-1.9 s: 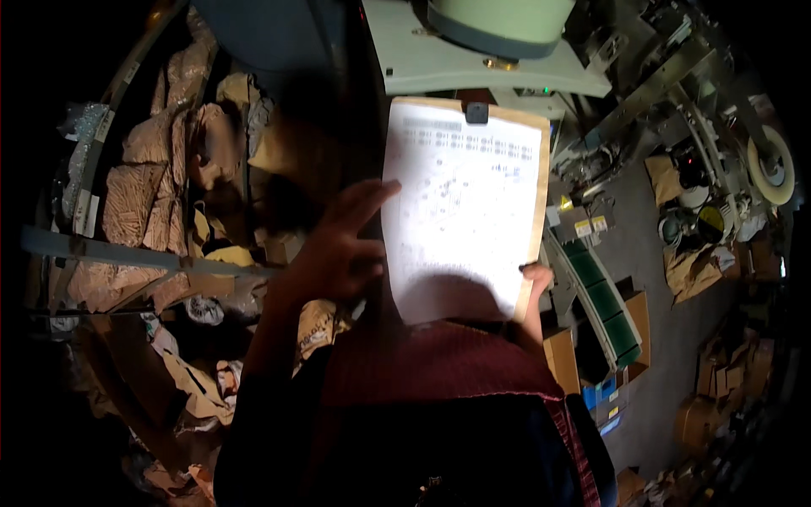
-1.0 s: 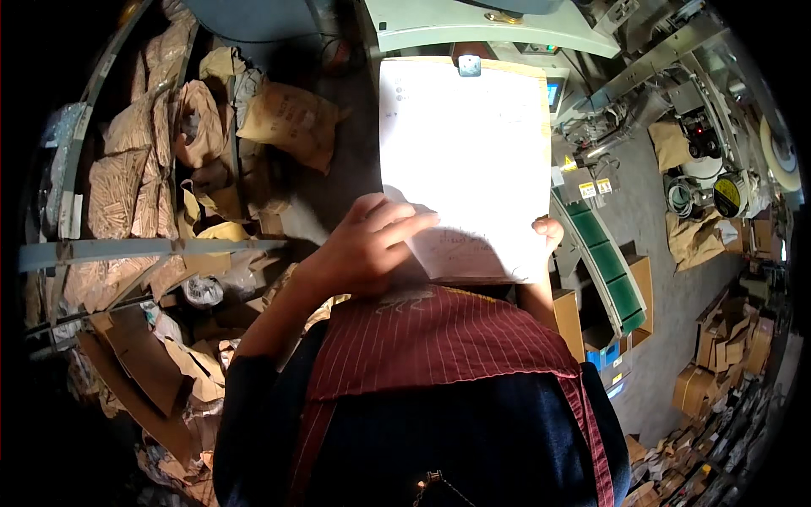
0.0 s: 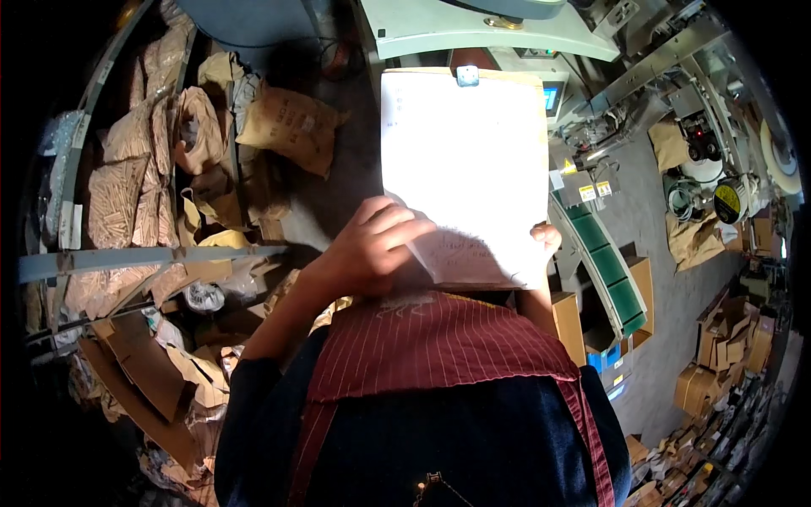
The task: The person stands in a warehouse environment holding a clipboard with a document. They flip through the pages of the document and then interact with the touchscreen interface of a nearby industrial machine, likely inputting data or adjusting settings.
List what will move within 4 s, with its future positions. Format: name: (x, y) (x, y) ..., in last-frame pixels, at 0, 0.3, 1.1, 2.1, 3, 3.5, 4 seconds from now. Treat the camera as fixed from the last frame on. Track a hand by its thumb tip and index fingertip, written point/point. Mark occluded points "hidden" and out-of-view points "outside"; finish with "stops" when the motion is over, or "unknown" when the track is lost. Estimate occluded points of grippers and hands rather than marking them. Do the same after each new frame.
wooden clipboard with paper sheets: (465, 179) (466, 179) (481, 181) (480, 176) (481, 180) stops
left hand: (401, 249)/(401, 251) (402, 249)/(402, 251) (405, 257)/(406, 252) (398, 247)/(383, 252) (401, 248)/(394, 252) stops
right hand: (539, 237)/(512, 201) (541, 238)/(511, 199) (553, 242)/(527, 200) (551, 238)/(529, 193) (551, 242)/(531, 202) (547, 242)/(525, 203) (546, 242)/(524, 205)

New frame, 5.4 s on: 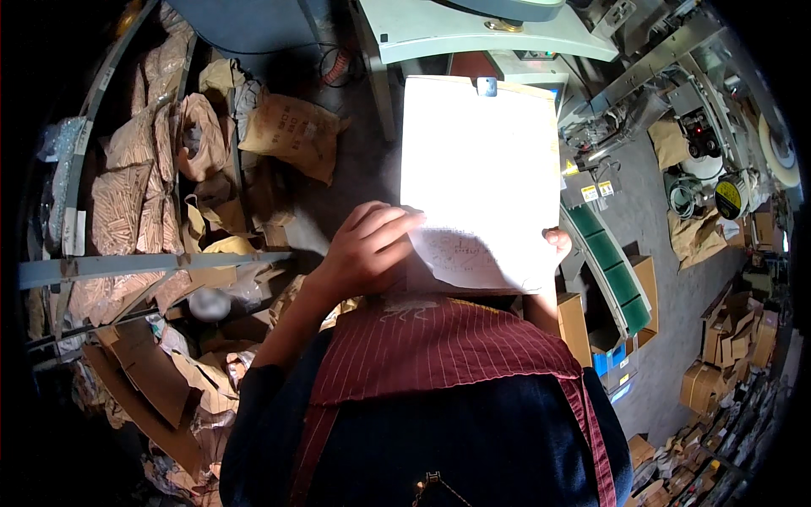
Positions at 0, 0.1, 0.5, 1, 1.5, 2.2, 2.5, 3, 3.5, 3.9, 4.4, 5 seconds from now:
left hand: (400, 248)/(400, 250) (400, 247)/(401, 249) (405, 239)/(403, 237) (407, 239)/(409, 238) (414, 236)/(412, 234) (415, 238)/(416, 234) (416, 237)/(422, 232) (410, 240)/(420, 235) (404, 243)/(417, 237) (404, 244)/(416, 239) (346, 155)/(355, 124) (315, 79)/(330, 27)
right hand: (552, 240)/(529, 197) (553, 241)/(529, 197) (555, 234)/(526, 189) (552, 230)/(517, 185) (558, 227)/(524, 180) (558, 231)/(529, 185) (559, 234)/(531, 187) (557, 234)/(528, 191) (556, 235)/(529, 195) (557, 234)/(527, 195) (553, 236)/(531, 209) (555, 235)/(529, 196)

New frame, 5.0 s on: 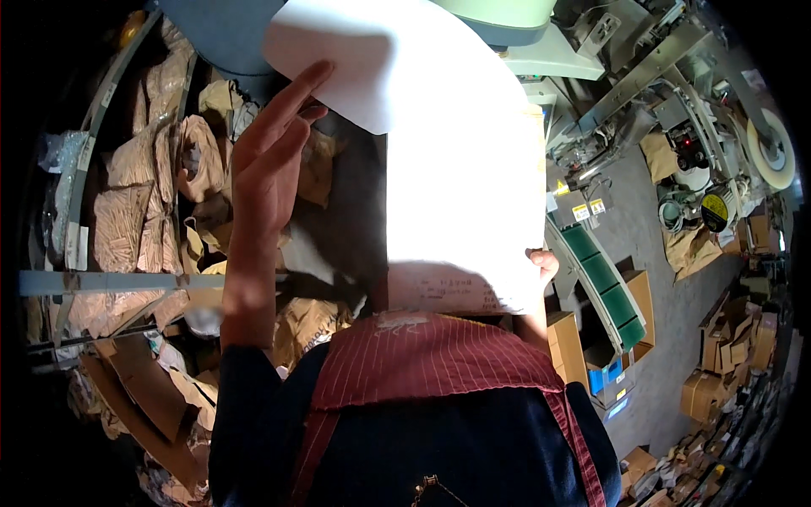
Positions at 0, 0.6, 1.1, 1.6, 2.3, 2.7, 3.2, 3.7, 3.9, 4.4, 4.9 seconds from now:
wooden clipboard with paper sheets: (466, 205) (462, 201) (466, 204) (470, 205) (463, 201) (446, 187) (438, 163) (443, 157) (444, 162) (400, 200) (398, 211)
left hand: (302, 124)/(316, 70) (293, 126)/(314, 82) (324, 199)/(350, 176) (359, 252)/(374, 245) (379, 270)/(369, 275) (404, 247)/(394, 232) (418, 249)/(395, 206) (412, 232)/(407, 201) (393, 234)/(396, 225) (335, 272)/(347, 285) (388, 313)/(383, 312)
right hand: (539, 260)/(514, 223) (536, 260)/(510, 223) (539, 258)/(508, 219) (536, 262)/(503, 222) (539, 262)/(510, 222) (531, 234)/(495, 202) (525, 189)/(484, 160) (531, 194)/(489, 165) (532, 199)/(497, 167) (495, 202)/(455, 184) (487, 210)/(450, 187)

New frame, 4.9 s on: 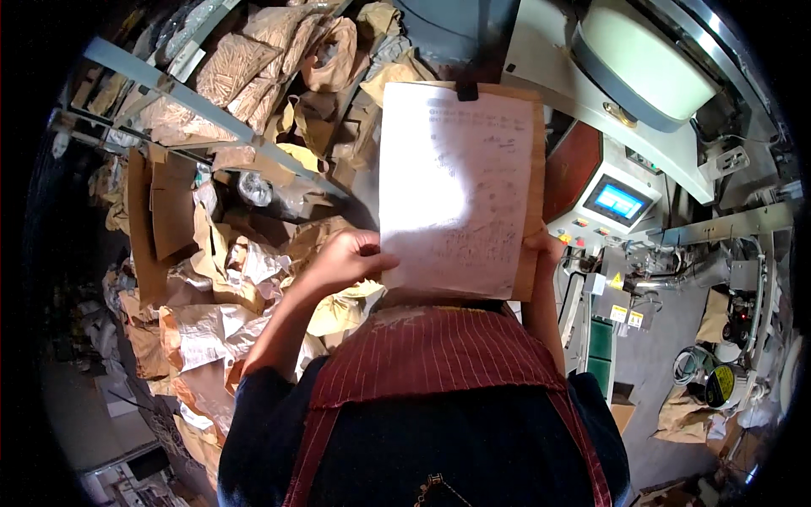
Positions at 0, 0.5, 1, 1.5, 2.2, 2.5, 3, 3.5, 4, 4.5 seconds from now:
wooden clipboard with paper sheets: (460, 191) (481, 191) (461, 198) (458, 194) (442, 186) (445, 193) (470, 195) (473, 187) (447, 43) (503, 46)
left hand: (395, 264)/(392, 260) (405, 258)/(407, 255) (305, 115)/(369, 121) (365, 29)/(393, 37) (376, 141)/(383, 129) (383, 142)/(391, 137) (412, 197)/(417, 181) (417, 209)/(418, 186) (399, 65)/(399, 50) (467, 38)/(471, 40)
right hand: (534, 242)/(518, 204) (552, 249)/(530, 212) (548, 240)/(517, 199) (545, 249)/(520, 192) (525, 230)/(519, 185) (517, 205)/(530, 159) (521, 222)/(539, 180) (532, 218)/(543, 177) (553, 183)/(547, 165) (551, 146)/(548, 140)

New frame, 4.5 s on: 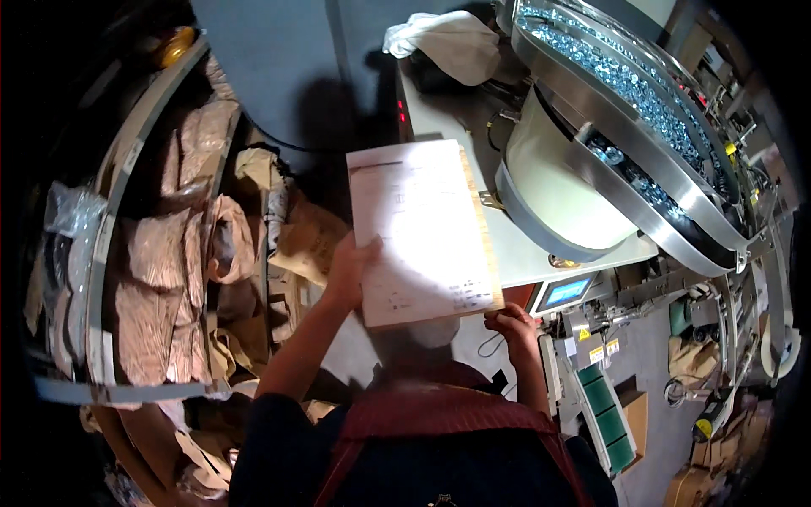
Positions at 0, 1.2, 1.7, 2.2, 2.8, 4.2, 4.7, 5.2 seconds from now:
wooden clipboard with paper sheets: (422, 233) (443, 237) stops
left hand: (379, 240)/(382, 234) (389, 330)/(408, 336) (436, 363)/(446, 368) (426, 332)/(434, 336) (413, 313)/(423, 313) (485, 380)/(478, 381) (349, 294)/(356, 284) (384, 229)/(392, 231)
right hand: (502, 316)/(495, 305) (545, 477)/(552, 465) outside outside (628, 447)/(618, 452) (548, 385)/(546, 370) (554, 366)/(547, 358) (548, 344)/(541, 337)

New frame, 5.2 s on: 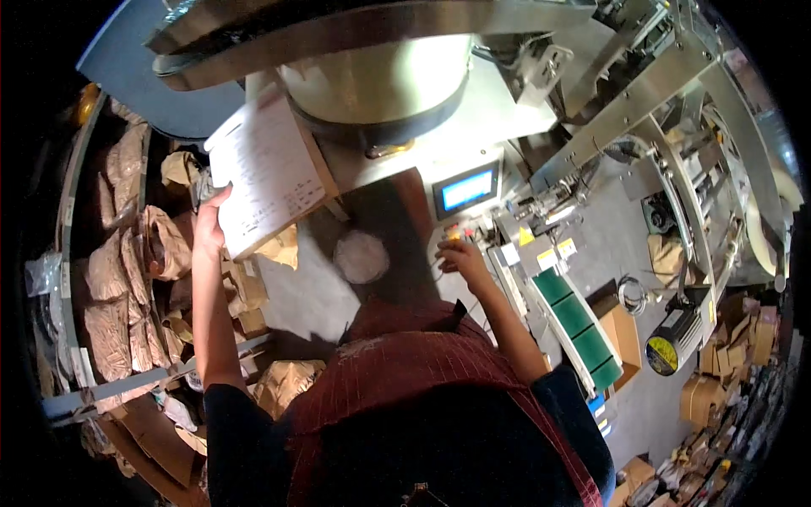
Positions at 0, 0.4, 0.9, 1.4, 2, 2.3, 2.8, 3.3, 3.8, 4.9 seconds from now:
wooden clipboard with paper sheets: (269, 174) (247, 199) (262, 281) (272, 274) (291, 306) stops
left hand: (229, 184)/(243, 183) (208, 232)/(212, 226) (242, 316)/(226, 304) (243, 320)/(232, 313) (259, 354)/(248, 348) (257, 355)/(249, 351) (259, 352)/(257, 346) stops
right hand: (445, 252)/(440, 245) (463, 238)/(464, 224) (468, 223)/(469, 198) (476, 231)/(479, 221) (470, 213)/(476, 187) (468, 212)/(475, 187) (458, 227)/(465, 202) (459, 224)/(465, 199) (455, 228)/(462, 204) (460, 220)/(470, 199)

